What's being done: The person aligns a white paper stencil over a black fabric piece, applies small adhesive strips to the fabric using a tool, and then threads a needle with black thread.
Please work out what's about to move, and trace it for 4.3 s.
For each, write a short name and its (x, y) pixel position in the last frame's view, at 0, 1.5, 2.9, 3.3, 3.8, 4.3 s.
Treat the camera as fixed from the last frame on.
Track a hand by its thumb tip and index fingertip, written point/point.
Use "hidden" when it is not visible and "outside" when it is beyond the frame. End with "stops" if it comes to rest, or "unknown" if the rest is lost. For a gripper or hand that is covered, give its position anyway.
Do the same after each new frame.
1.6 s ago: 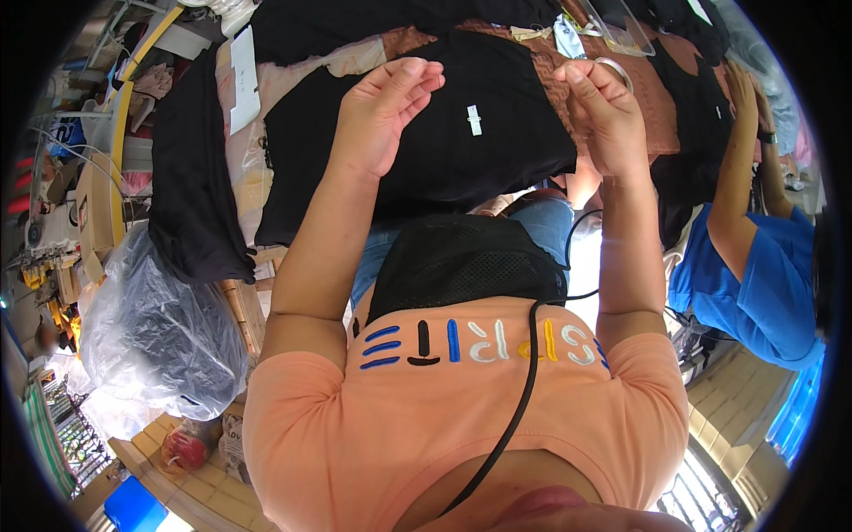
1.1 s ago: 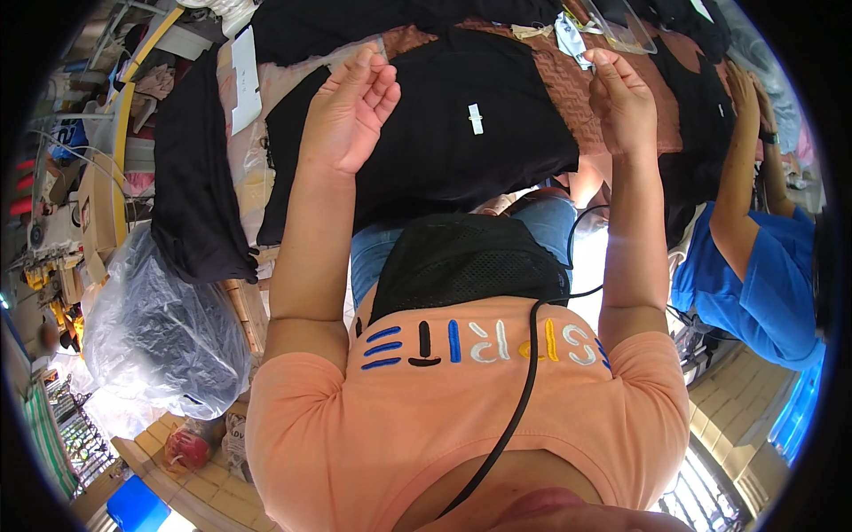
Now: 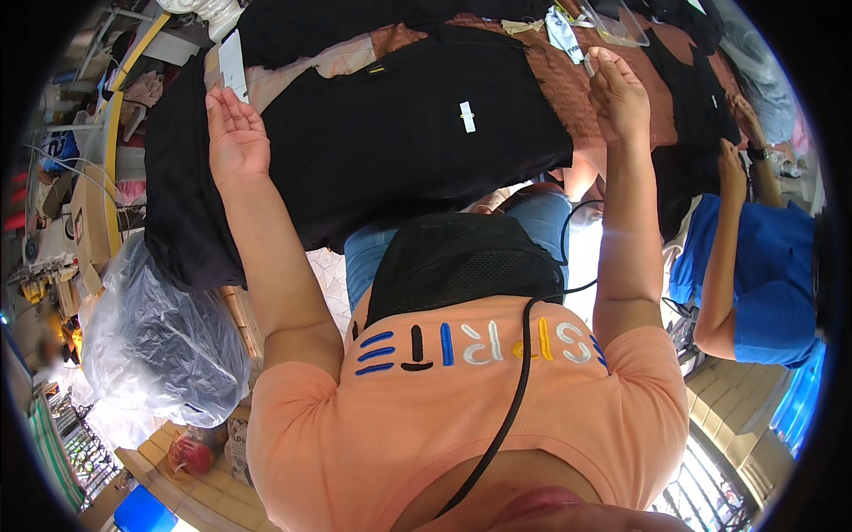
black thread: (406, 66) (503, 101) (499, 108) (500, 110) (496, 113) (492, 103)
left hand: (207, 102)/(213, 96) (488, 101)/(481, 71) (471, 108)/(479, 95) (478, 109)/(483, 100) (482, 113)/(486, 104) (484, 101)/(487, 94)
right hand: (602, 54)/(587, 51) (528, 99)/(519, 73) (523, 109)/(519, 80) (523, 110)/(517, 81) (505, 122)/(501, 92) (490, 114)/(489, 79)

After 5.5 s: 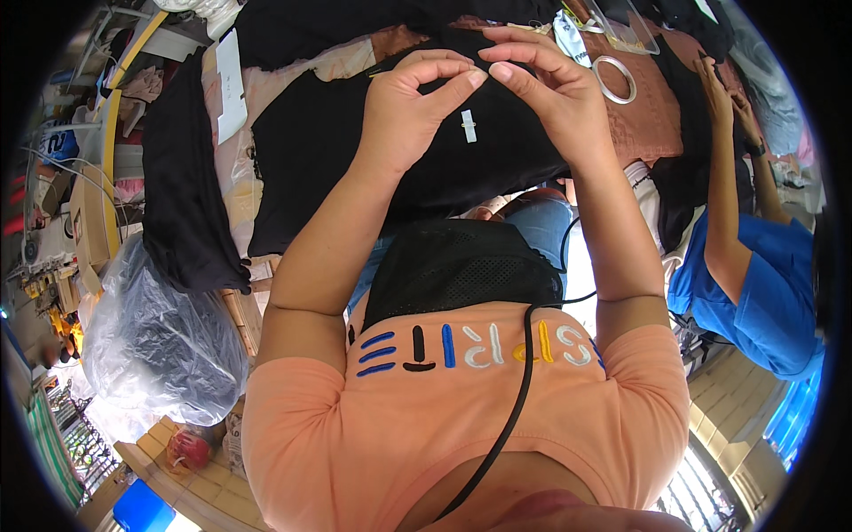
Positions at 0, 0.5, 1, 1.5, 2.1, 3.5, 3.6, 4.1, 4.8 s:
black thread: (487, 73) (497, 93) (493, 85) (504, 92) (524, 98) (520, 109) (518, 108) (517, 108) (514, 101)
sewing needle: hidden hidden hidden hidden (530, 82) (525, 105) (524, 105) (520, 107) (518, 98)
left hand: (473, 82)/(472, 74) (489, 107)/(490, 97) (502, 100)/(499, 77) (491, 98)/(496, 90) (499, 109)/(508, 108) (500, 115)/(508, 114) (496, 115)/(505, 111) (494, 112)/(505, 107) (494, 106)/(505, 101)
right hand: (498, 74)/(488, 57) (498, 83)/(488, 79) (494, 84)/(492, 77) (515, 80)/(506, 60) (539, 85)/(526, 71) (541, 108)/(524, 100) (537, 106)/(517, 87) (528, 112)/(520, 89) (527, 103)/(522, 91)

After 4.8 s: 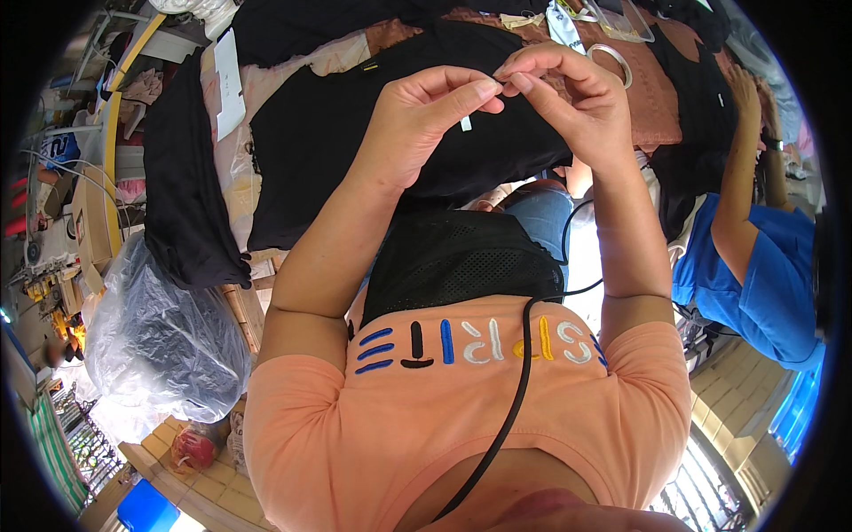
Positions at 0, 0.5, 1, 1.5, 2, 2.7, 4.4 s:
black thread: (503, 84) (504, 86) (503, 90) (487, 71) (512, 51) (502, 64) (390, 41)
left hand: (483, 88)/(495, 84) (485, 93)/(497, 88) (485, 91)/(498, 90) (478, 71)/(489, 68) (491, 62)/(486, 46) (407, 6)/(418, 8) unknown
right hand: (517, 85)/(510, 73) (516, 86)/(511, 77) (519, 102)/(506, 69) (510, 82)/(500, 71) (514, 51)/(495, 17) (578, 110)/(578, 99) (572, 69)/(568, 61)

